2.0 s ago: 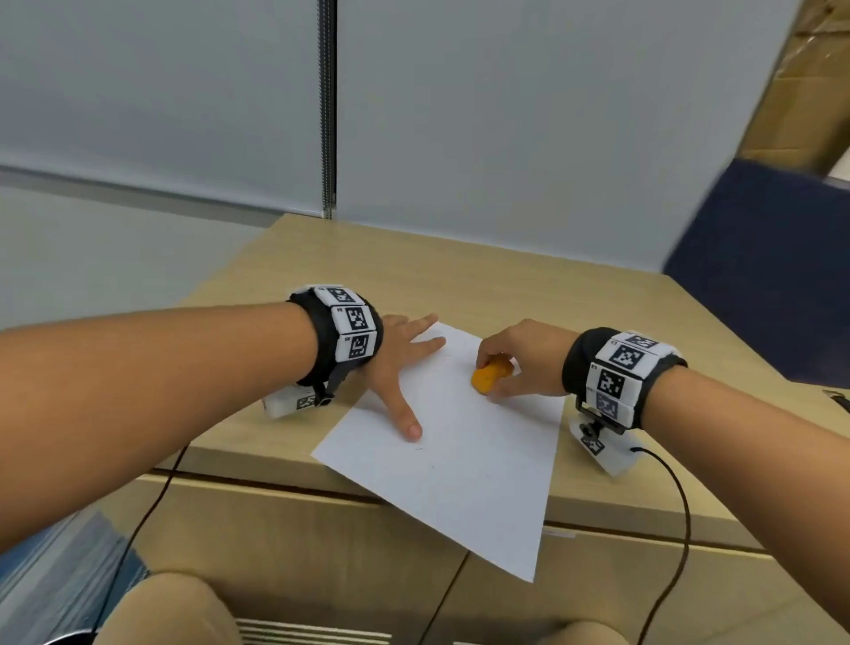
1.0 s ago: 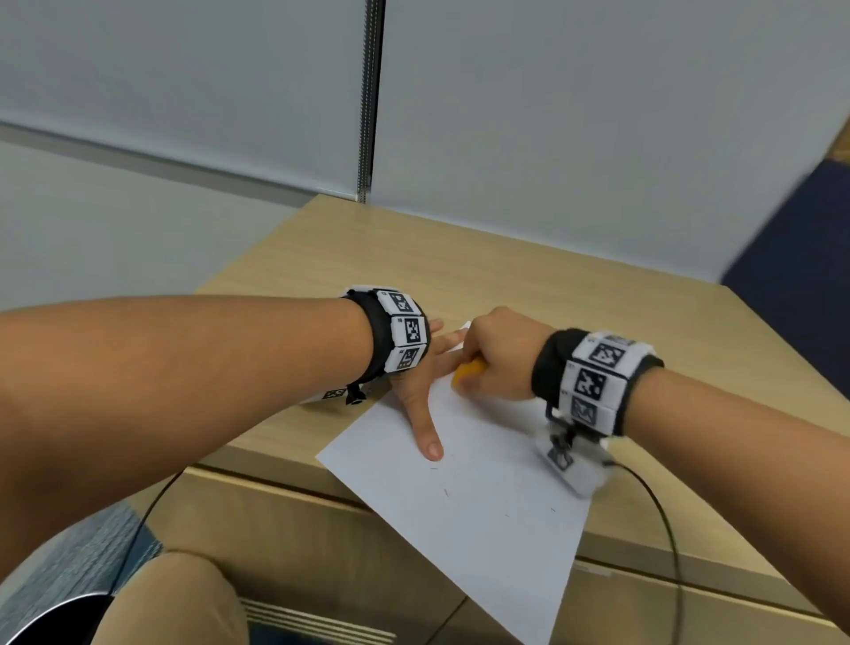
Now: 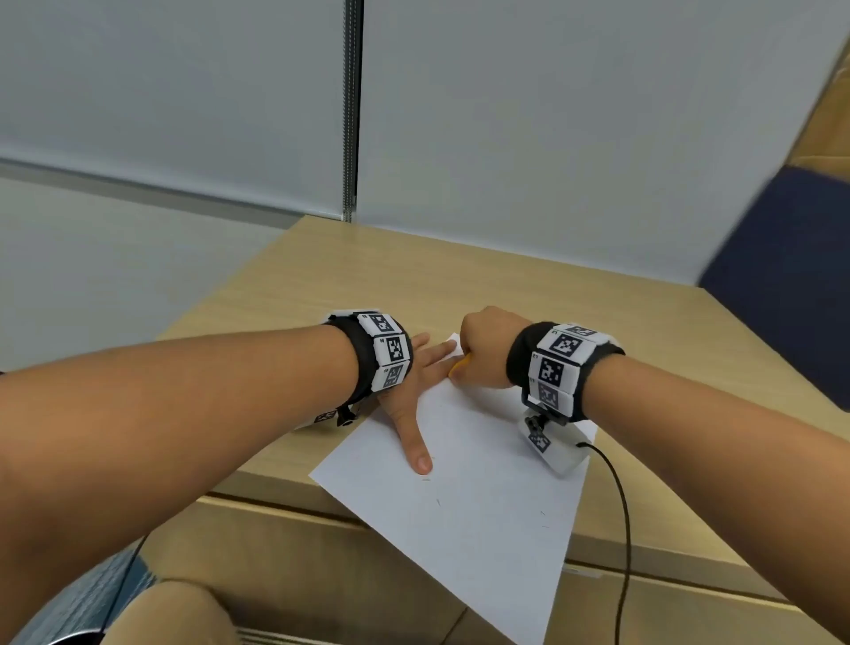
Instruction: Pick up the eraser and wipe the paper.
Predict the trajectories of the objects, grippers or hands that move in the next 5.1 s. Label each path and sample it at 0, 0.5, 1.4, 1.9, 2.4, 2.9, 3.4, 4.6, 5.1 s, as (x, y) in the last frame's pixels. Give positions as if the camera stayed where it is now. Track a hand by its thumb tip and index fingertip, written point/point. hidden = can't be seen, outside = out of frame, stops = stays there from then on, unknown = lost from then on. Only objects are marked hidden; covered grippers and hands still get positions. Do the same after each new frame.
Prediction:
orange eraser: (460, 363) (521, 409) (438, 404) (431, 401) (448, 357) (434, 383) (461, 357) (449, 392) (425, 399)
white sheet of paper: (462, 476) (483, 467) (498, 451) (497, 453) (497, 454) (496, 457) (498, 453) (482, 433) (480, 435)
left hand: (420, 466)/(464, 352) (448, 476)/(446, 356) (419, 455)/(463, 370) (415, 451)/(455, 362) (414, 453)/(460, 356) (421, 455)/(447, 369) (415, 457)/(459, 345) (424, 464)/(447, 355) (422, 467)/(439, 370)
right hand: (460, 364)/(484, 364) (519, 405)/(552, 414) (429, 412)/(430, 399) (420, 418)/(437, 409) (443, 365)/(458, 366) (418, 399)/(434, 396) (453, 364)/(475, 367) (440, 403)/(444, 389) (420, 403)/(437, 403)

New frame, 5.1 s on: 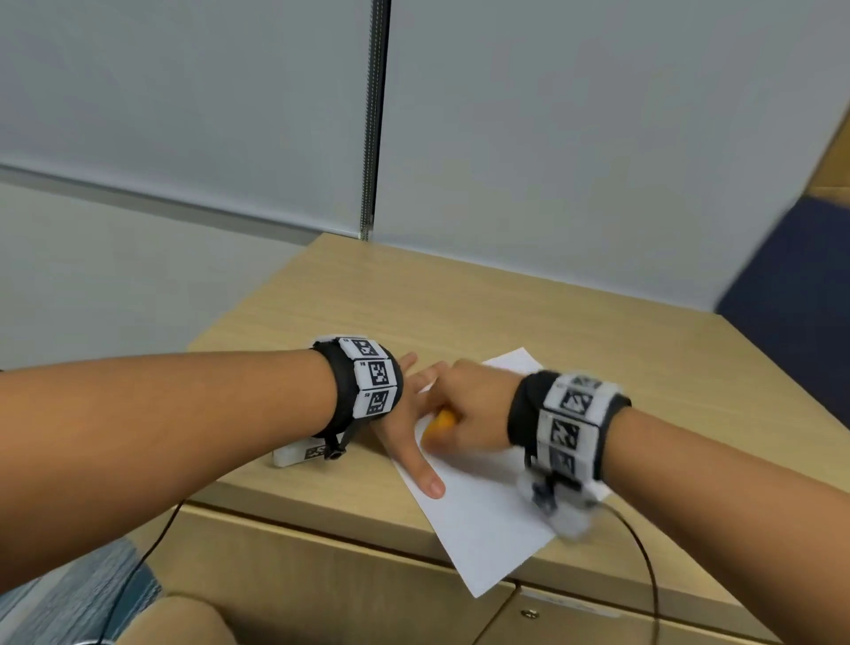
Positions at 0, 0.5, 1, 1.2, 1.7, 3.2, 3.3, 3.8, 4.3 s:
orange eraser: (441, 423) (457, 389) (452, 424) (451, 392) (469, 386) (455, 422) (459, 391) (445, 443) (452, 395)
left hand: (436, 492)/(454, 393) (436, 487)/(456, 377) (434, 490)/(454, 392) (437, 492)/(452, 384) (431, 491)/(461, 378) (432, 495)/(455, 380) (434, 496)/(460, 376) (436, 495)/(452, 404) (432, 492)/(452, 381)
right hand: (435, 426)/(453, 428) (441, 402)/(467, 402) (440, 440)/(460, 434) (435, 414)/(458, 405) (457, 400)/(482, 399) (445, 429)/(461, 422) (450, 397)/(468, 397) (438, 458)/(456, 450) (446, 399)/(460, 403)

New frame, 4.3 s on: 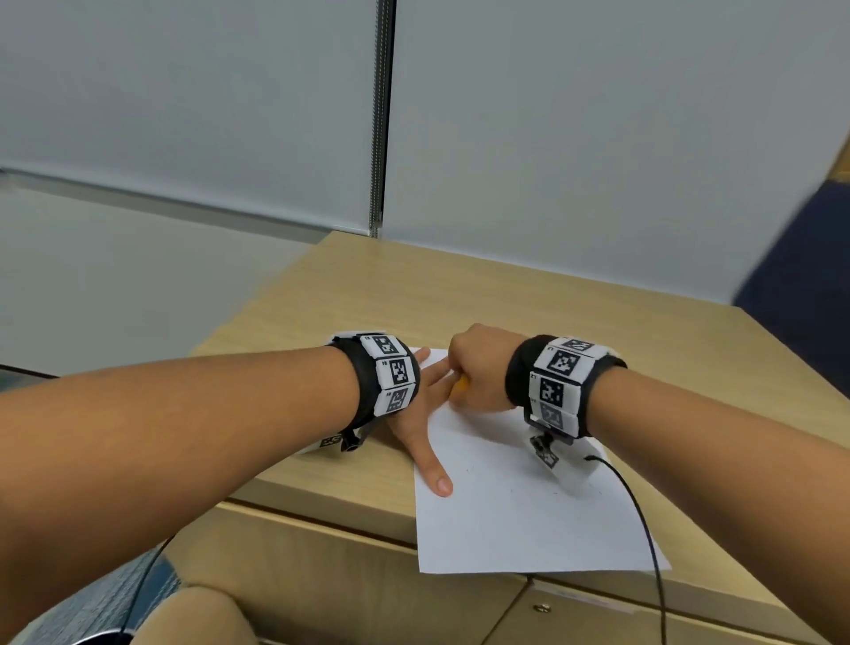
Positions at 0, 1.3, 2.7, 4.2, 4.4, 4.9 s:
orange eraser: (460, 387) (467, 377) (540, 412) (468, 422) (475, 386) (458, 430)
white sheet of paper: (518, 456) (518, 454) (508, 452) (494, 446) stops
left hand: (440, 484)/(460, 374) (439, 488)/(465, 368) (457, 485)/(457, 364) (439, 483)/(473, 391) (438, 484)/(476, 375) (443, 485)/(465, 397)
right hand: (453, 391)/(467, 394) (458, 384)/(482, 385) (521, 416)/(558, 421) (456, 434)/(476, 425) (464, 403)/(488, 396) (450, 440)/(467, 427)

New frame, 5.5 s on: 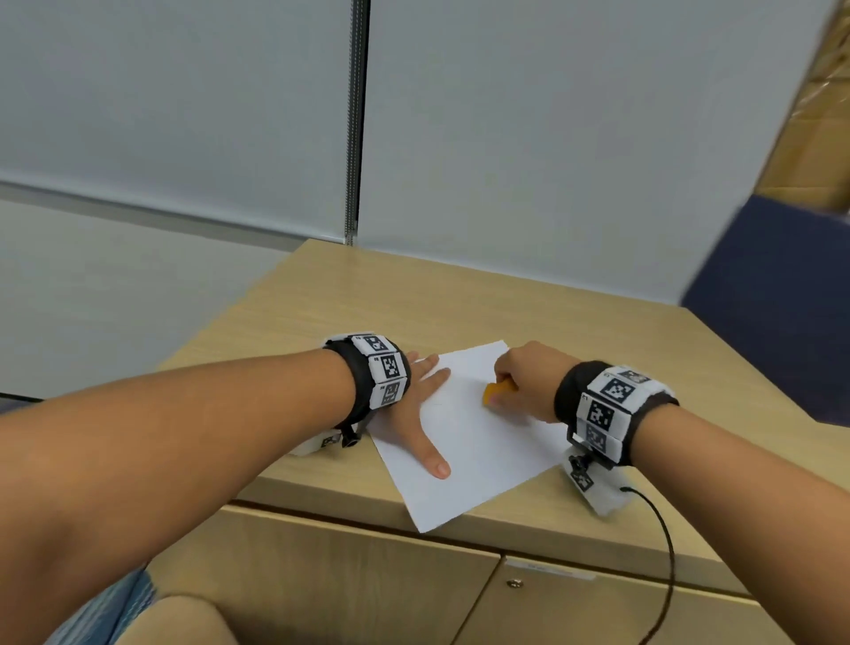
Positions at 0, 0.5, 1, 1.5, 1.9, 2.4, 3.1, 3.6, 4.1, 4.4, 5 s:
orange eraser: (498, 391) (484, 405) (444, 405) (440, 384) (429, 407) (426, 401) (512, 412) (480, 390) (440, 420) (430, 418) (426, 415)
white sheet of paper: (471, 431) (468, 451) (465, 454) (465, 456) (464, 456) (464, 457) (488, 454) (476, 453) stops
left hand: (447, 473)/(444, 365) (446, 452)/(451, 360) (419, 462)/(447, 369) (420, 464)/(445, 376) (419, 464)/(438, 388) (414, 458)/(428, 376) (485, 481)/(426, 401) (429, 447)/(450, 357) (414, 464)/(449, 383) (413, 466)/(441, 380) (411, 464)/(438, 389)
right hand: (490, 392)/(515, 398) (477, 410)/(481, 398) (432, 417)/(454, 409) (428, 403)/(444, 401) (422, 422)/(442, 411) (421, 404)/(433, 404) (504, 422)/(530, 426) (470, 396)/(486, 396) (426, 437)/(455, 428) (422, 434)/(443, 426) (418, 427)/(437, 417)

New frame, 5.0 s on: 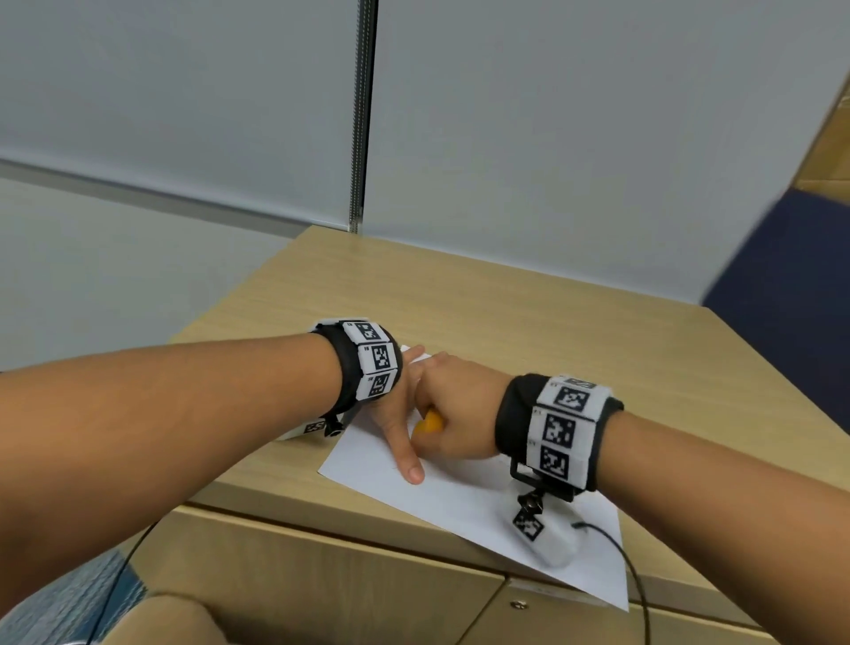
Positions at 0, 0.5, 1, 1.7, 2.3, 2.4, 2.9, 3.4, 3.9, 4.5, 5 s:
orange eraser: (429, 423) (493, 408) (510, 407) (459, 403) (459, 387) (446, 428) (457, 387) (458, 387) (518, 417) (483, 398) (471, 401)
white sheet of paper: (478, 464) (478, 459) (489, 462) (471, 468) (473, 465) (475, 467) (474, 467) (471, 464) (487, 459) (482, 446) (478, 445)
left hand: (411, 474)/(443, 391) (418, 476)/(451, 363) (459, 518)/(382, 453) (424, 490)/(464, 379) (426, 485)/(463, 377) (428, 488)/(459, 391) (429, 481)/(464, 376) (427, 483)/(461, 370) (478, 504)/(439, 380) (462, 481)/(445, 375) (456, 487)/(474, 383)
right hand: (420, 436)/(441, 426) (480, 412)/(506, 420) (500, 416)/(509, 414) (445, 416)/(471, 420) (447, 398)/(465, 399) (436, 436)/(455, 433) (445, 399)/(465, 401) (446, 398)/(473, 398) (510, 425)/(537, 431) (478, 403)/(493, 405) (461, 407)/(479, 407)

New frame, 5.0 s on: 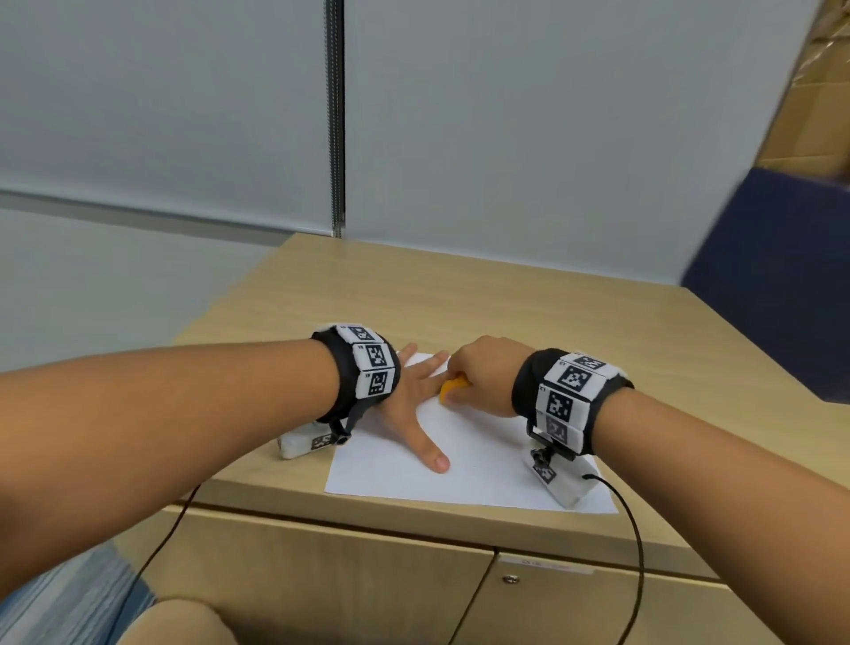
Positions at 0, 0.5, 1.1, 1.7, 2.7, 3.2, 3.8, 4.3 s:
orange eraser: (453, 388) (445, 419) (455, 390) (457, 385) (489, 388) (466, 383) (455, 389) (447, 411)
white sheet of paper: (462, 430) (462, 431) (463, 432) (463, 434) (466, 452) (442, 449) stops
left hand: (442, 469)/(457, 372) (437, 470)/(453, 381) (439, 470)/(455, 372) (437, 469)/(457, 368) (458, 489)/(413, 415) (422, 466)/(462, 364) (422, 464)/(456, 368) (422, 460)/(453, 367)
right hand: (444, 395)/(462, 394) (437, 428)/(456, 426) (446, 401)/(462, 401) (448, 396)/(471, 392) (483, 394)/(504, 396) (456, 386)/(481, 393) (446, 392)/(472, 392) (439, 416)/(462, 415)

